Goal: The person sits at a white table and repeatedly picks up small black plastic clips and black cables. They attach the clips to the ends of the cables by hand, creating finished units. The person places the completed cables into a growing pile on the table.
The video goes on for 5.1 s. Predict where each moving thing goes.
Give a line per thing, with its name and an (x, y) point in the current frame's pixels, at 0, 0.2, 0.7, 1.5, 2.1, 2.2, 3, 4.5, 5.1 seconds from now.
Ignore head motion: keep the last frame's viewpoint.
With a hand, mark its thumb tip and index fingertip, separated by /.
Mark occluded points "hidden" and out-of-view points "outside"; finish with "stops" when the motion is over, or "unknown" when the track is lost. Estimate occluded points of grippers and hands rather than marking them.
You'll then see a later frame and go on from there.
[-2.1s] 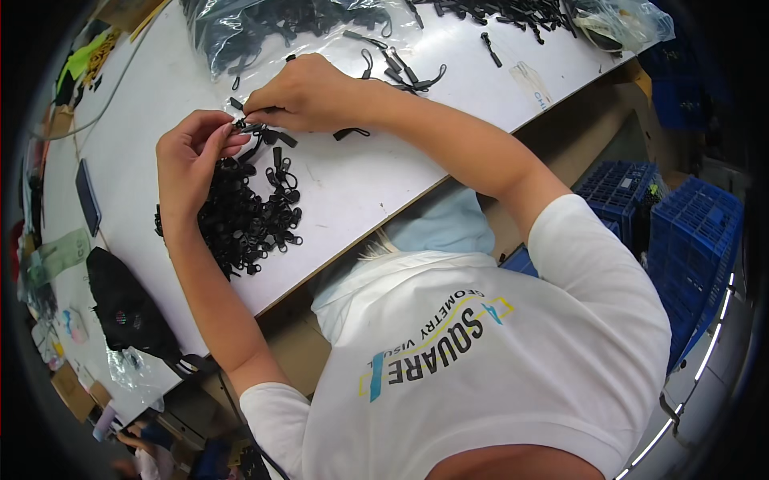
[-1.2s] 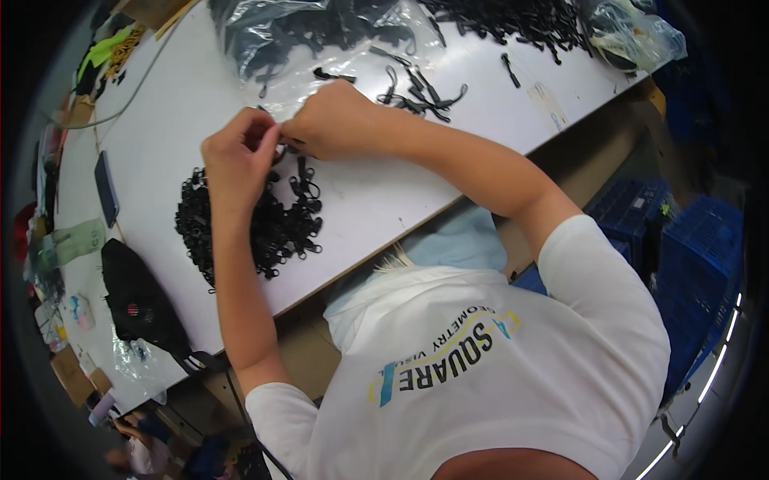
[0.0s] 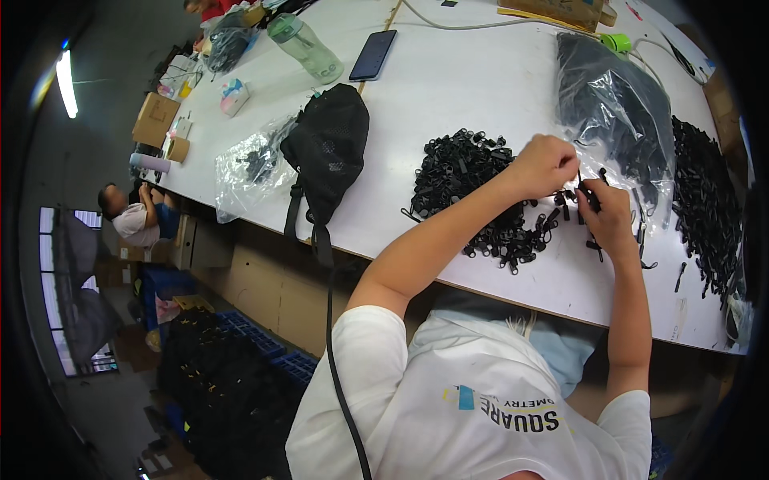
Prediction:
black cord pull with loop: (589, 196) (597, 195) (593, 190) (567, 181) (579, 181) (575, 181) (564, 184) hidden hidden
black cord pull with loop: hidden hidden hidden hidden hidden hidden hidden (591, 171) (559, 192)
small black plastic clip: hidden hidden hidden hidden hidden hidden hidden (531, 174) (550, 196)
left hand: (577, 164)/(568, 175) (588, 167)/(584, 170) (571, 178)/(576, 174) (564, 173)/(573, 166) (574, 172)/(570, 170) (572, 164)/(569, 163) (554, 162)/(535, 164) (527, 165)/(522, 160) (543, 186)/(545, 185)
right hand: (579, 192)/(584, 186) (582, 188)/(589, 186) (582, 186)/(585, 181) (563, 187)/(571, 182) (563, 187)/(574, 185) (562, 186)/(572, 186) (566, 197)/(575, 199) (588, 169)/(584, 178) (560, 198)/(560, 190)

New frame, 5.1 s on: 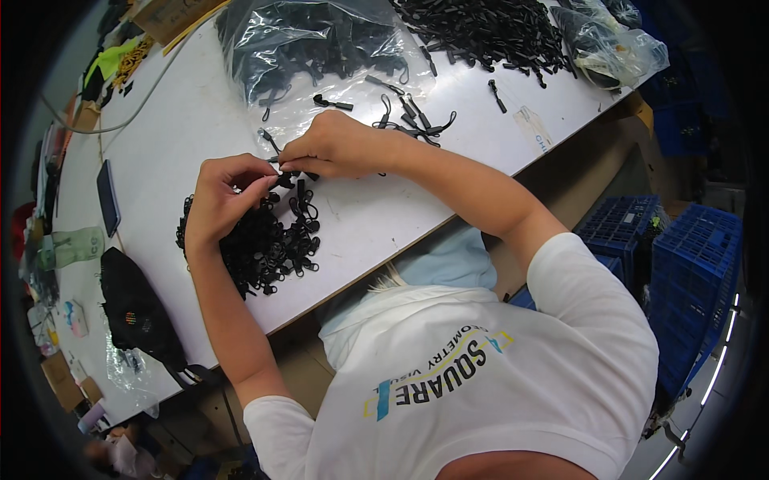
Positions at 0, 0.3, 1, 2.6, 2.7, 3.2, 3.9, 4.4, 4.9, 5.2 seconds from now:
black cord pull with loop: (286, 167) (284, 175) (288, 182) hidden hidden hidden hidden (263, 150) (287, 159) (272, 156)
small black plastic clip: (282, 179) (284, 182) (287, 186) hidden hidden hidden hidden hidden hidden (291, 150)
left hand: (267, 180)/(270, 176) (269, 180)/(271, 175) (275, 178)/(278, 173) (253, 138)/(253, 140) (260, 141)/(260, 138) (278, 153)/(275, 143) (286, 145)/(266, 152) (256, 134)/(246, 142) (265, 157)/(255, 167) (250, 152)/(244, 163)
right hand: (290, 172)/(287, 164) (292, 179)/(284, 175) (293, 183)/(301, 194) (246, 165)/(252, 147) (247, 157)/(257, 144) (267, 164)/(271, 147) (265, 160)/(278, 148) (264, 168)/(275, 158) (294, 166)/(306, 155) (295, 159)/(299, 146)

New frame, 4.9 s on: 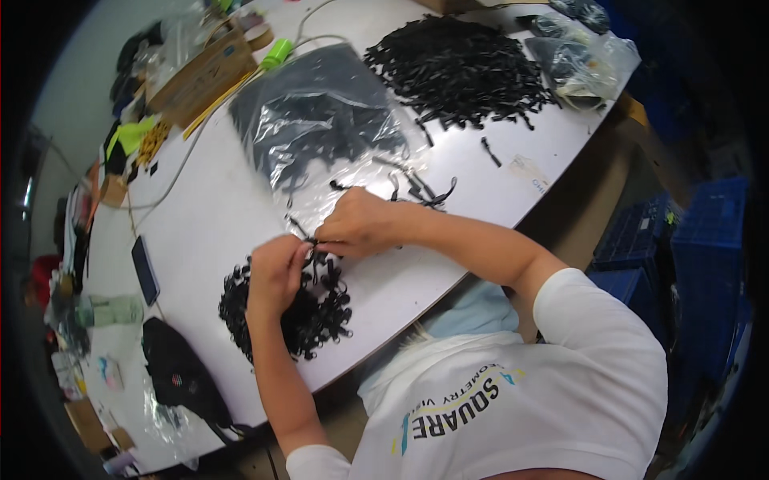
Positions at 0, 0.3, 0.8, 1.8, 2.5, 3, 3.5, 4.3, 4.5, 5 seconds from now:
black cord pull with loop: (315, 242) (301, 240) (374, 157) hidden hidden hidden hidden hidden hidden hidden
black cord pull with loop: hidden hidden hidden (316, 226) (314, 230) (320, 231) (324, 226) (343, 209) (340, 217) (333, 232)
small black plastic clip: hidden (317, 234) (381, 139) hidden hidden hidden hidden hidden hidden hidden
left hand: (295, 242)/(288, 251) (281, 239)/(277, 248) (286, 234)/(277, 231) (302, 233)/(299, 231) (289, 271)/(276, 261) (290, 264)/(281, 260) (293, 265)/(289, 259) (298, 277)/(295, 266) (300, 276)/(295, 271) (317, 266)/(308, 264)
right hand: (321, 248)/(330, 238) (322, 242)/(324, 230) (377, 112)/(362, 114) (328, 235)/(318, 226) (313, 230)/(322, 224) (323, 231)/(325, 228) (323, 229)/(326, 225) (334, 211)/(332, 209) (339, 218)/(331, 217) (341, 232)/(329, 227)

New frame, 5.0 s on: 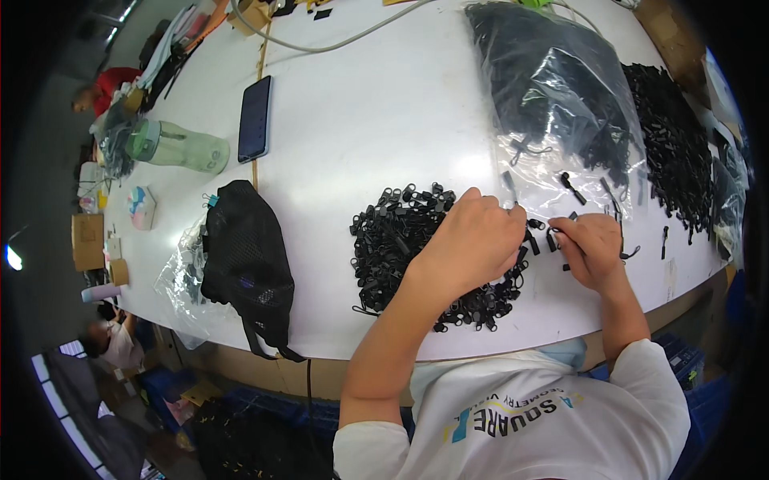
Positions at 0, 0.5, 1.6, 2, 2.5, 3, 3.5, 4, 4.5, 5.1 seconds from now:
black cord pull with loop: (554, 228) (547, 206) (524, 204) (520, 213) (540, 218) (534, 218) (547, 215) (535, 209) (552, 241) (553, 232)
small black plastic clip: hidden (522, 229) (511, 214) (515, 218) (531, 225) (547, 232) (555, 225) (558, 236) (561, 248) (566, 243)
left hand: (507, 243)/(503, 236) (516, 236)/(514, 223) (512, 205)/(505, 203) (522, 206)/(512, 209) (537, 206)/(526, 213) (527, 195)/(522, 202) (531, 208)/(538, 200) (526, 209)/(531, 196) (552, 231)/(555, 236) (542, 223)/(520, 222)
right hand: (559, 234)/(557, 222) (545, 209)/(543, 205) (526, 218)/(530, 209) (531, 232)/(531, 230) (528, 222)/(538, 217) (531, 231)/(545, 227) (539, 226)/(544, 216) (533, 219)/(542, 213) (538, 245)/(544, 242) (552, 239)/(564, 243)

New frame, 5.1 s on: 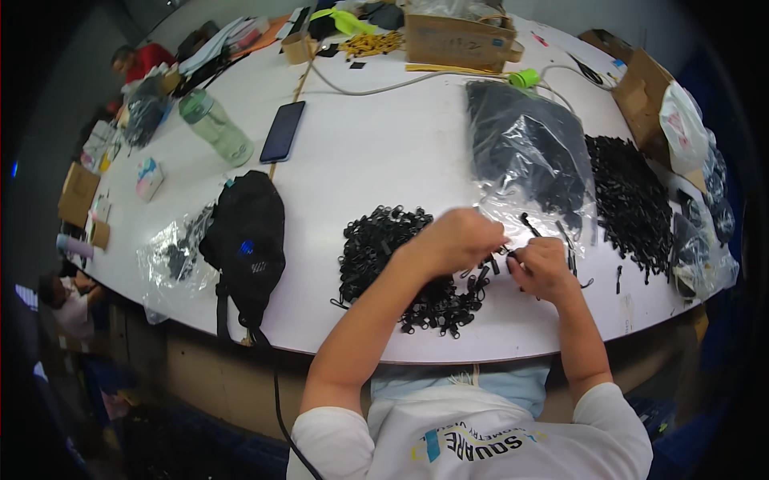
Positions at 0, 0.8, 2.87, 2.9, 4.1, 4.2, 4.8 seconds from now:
black cord pull with loop: (511, 253) (636, 217) hidden hidden hidden hidden hidden
black cord pull with clip attached: (530, 224) (530, 224) (537, 203) (544, 213) hidden hidden hidden
bunch of black cord pulls: (570, 256) (570, 256) (570, 256) (570, 256) (570, 256) (570, 256) (493, 283)
left hand: (501, 243)/(483, 241) (443, 162)/(429, 173) (497, 401)/(498, 383) (496, 397)/(495, 379) (495, 398)/(483, 387) (496, 394)/(485, 383) (493, 384)/(480, 372)
right hand: (510, 263)/(520, 264) (629, 221)/(641, 212) (533, 225)/(532, 220) (542, 220)/(541, 215) (538, 234)/(551, 218) (532, 226)/(547, 212) (461, 273)/(475, 224)

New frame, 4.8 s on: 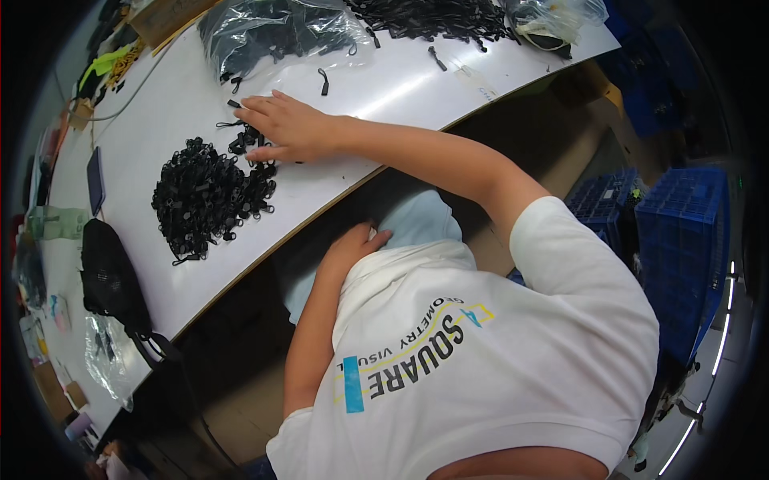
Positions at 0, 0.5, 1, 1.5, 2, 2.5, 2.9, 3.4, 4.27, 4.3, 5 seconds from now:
bunch of black cord pulls: (258, 140) (274, 140) (278, 136) (268, 155) (258, 159) (265, 152) (266, 136) (274, 130) (265, 97) (265, 93) (277, 67)
small black plastic clip: hidden hidden hidden hidden hidden (230, 234) (231, 234) (235, 239) (232, 243) (232, 243) (227, 153)
left hand: (391, 236)/(375, 235) (390, 237)/(375, 237) (389, 236)/(375, 235) (382, 240)/(365, 237) (364, 257)/(346, 241) (250, 254)/(233, 250) (236, 235)/(222, 237) (238, 240)/(226, 242) (235, 239)/(226, 234) (235, 240)/(226, 235) (214, 146)/(212, 150)
right hand: (251, 158)/(240, 113) (275, 154)/(258, 129) (284, 142)/(266, 106) (274, 164)/(251, 133) (264, 165)/(244, 133) (272, 146)/(263, 139) (271, 138)/(263, 133) (288, 144)/(275, 114) (245, 86)/(257, 97) (241, 78)/(254, 92) (241, 108)/(251, 128)

